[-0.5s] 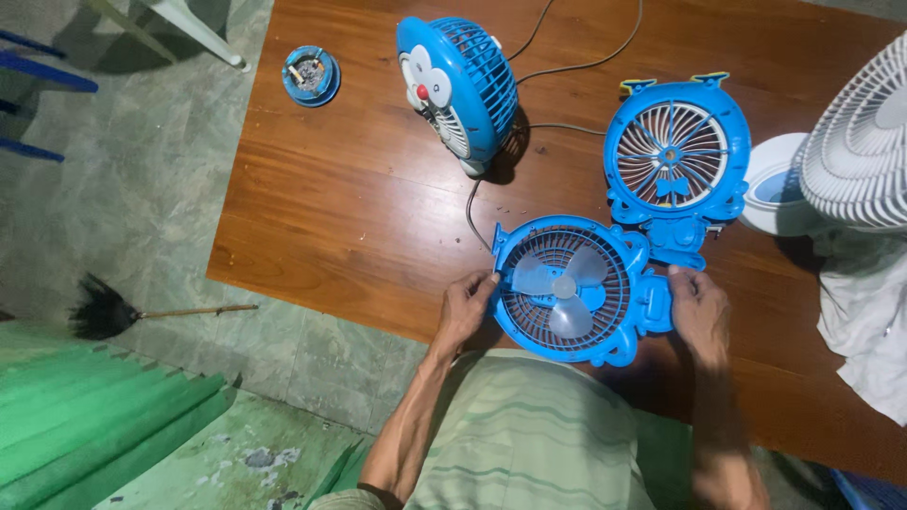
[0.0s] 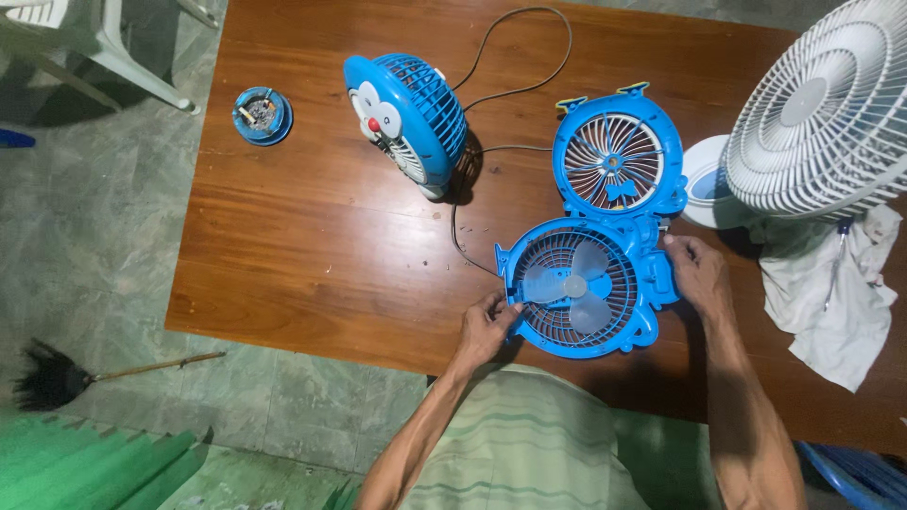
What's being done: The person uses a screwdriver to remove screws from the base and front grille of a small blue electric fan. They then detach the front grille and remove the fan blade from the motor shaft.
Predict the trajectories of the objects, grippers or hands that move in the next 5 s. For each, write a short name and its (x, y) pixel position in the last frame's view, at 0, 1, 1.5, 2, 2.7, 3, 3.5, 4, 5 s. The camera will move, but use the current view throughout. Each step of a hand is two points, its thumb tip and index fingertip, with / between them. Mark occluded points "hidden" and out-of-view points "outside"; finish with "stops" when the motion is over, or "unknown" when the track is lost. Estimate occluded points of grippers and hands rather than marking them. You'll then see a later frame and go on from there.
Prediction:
translucent three-blade fan propeller: (575, 286) (575, 286) (589, 286) (602, 288) (611, 285) (614, 280) (613, 275) (612, 267) (608, 258)
left hand: (517, 306)/(514, 293) (510, 301)/(503, 288) (578, 300)/(562, 275) (580, 293)/(563, 283) (587, 306)/(566, 291) (590, 302)/(564, 280) (585, 305)/(564, 282) (583, 304)/(562, 283) (593, 303)/(562, 284)
right hand: (668, 240)/(670, 242) (674, 258)/(681, 247) (604, 286)/(610, 276) (608, 287)/(616, 275) (593, 288)/(593, 281) (586, 282)/(583, 290) (579, 285)/(578, 292) stops

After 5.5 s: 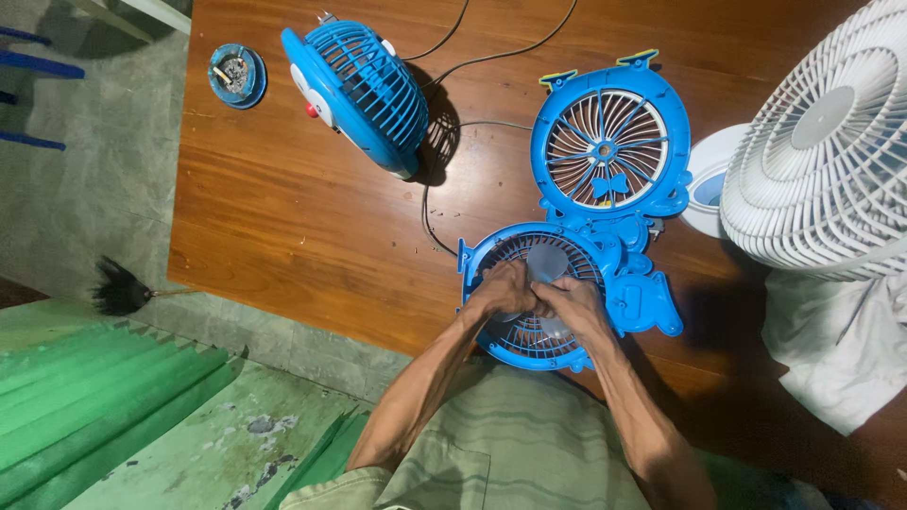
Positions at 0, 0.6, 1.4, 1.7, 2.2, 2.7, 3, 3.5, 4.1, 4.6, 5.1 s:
translucent three-blade fan propeller: (541, 288) (540, 291) (535, 292) (535, 294) (534, 300) (528, 305) (541, 310) (558, 312) (590, 310) (610, 302) (593, 287)
left hand: (546, 315)/(524, 285) (547, 320)/(526, 290) (542, 317)/(520, 297) (542, 318)/(519, 301) (544, 326)/(542, 297) (529, 316)/(525, 303) (538, 327)/(536, 312) (527, 342)/(527, 329) (529, 334)/(535, 332) (544, 327)/(551, 331) (530, 305)/(536, 304)
right hand: (536, 287)/(540, 293) (537, 289)/(541, 298) (533, 291)/(537, 300) (535, 292)/(538, 299) (538, 294)/(538, 300) (569, 310)/(557, 302) (588, 319)/(580, 306) (604, 328)/(597, 318) (640, 335)/(633, 325) (671, 328)/(652, 316) (648, 317)/(638, 307)

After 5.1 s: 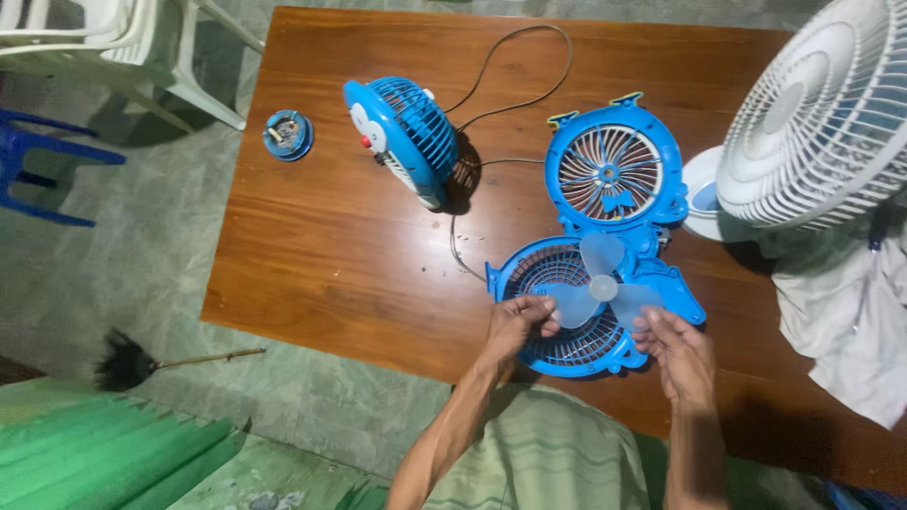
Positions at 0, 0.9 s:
translucent three-blade fan propeller: (602, 288) (737, 283)
right hand: (654, 315)/(645, 311) (753, 335)/(749, 326)

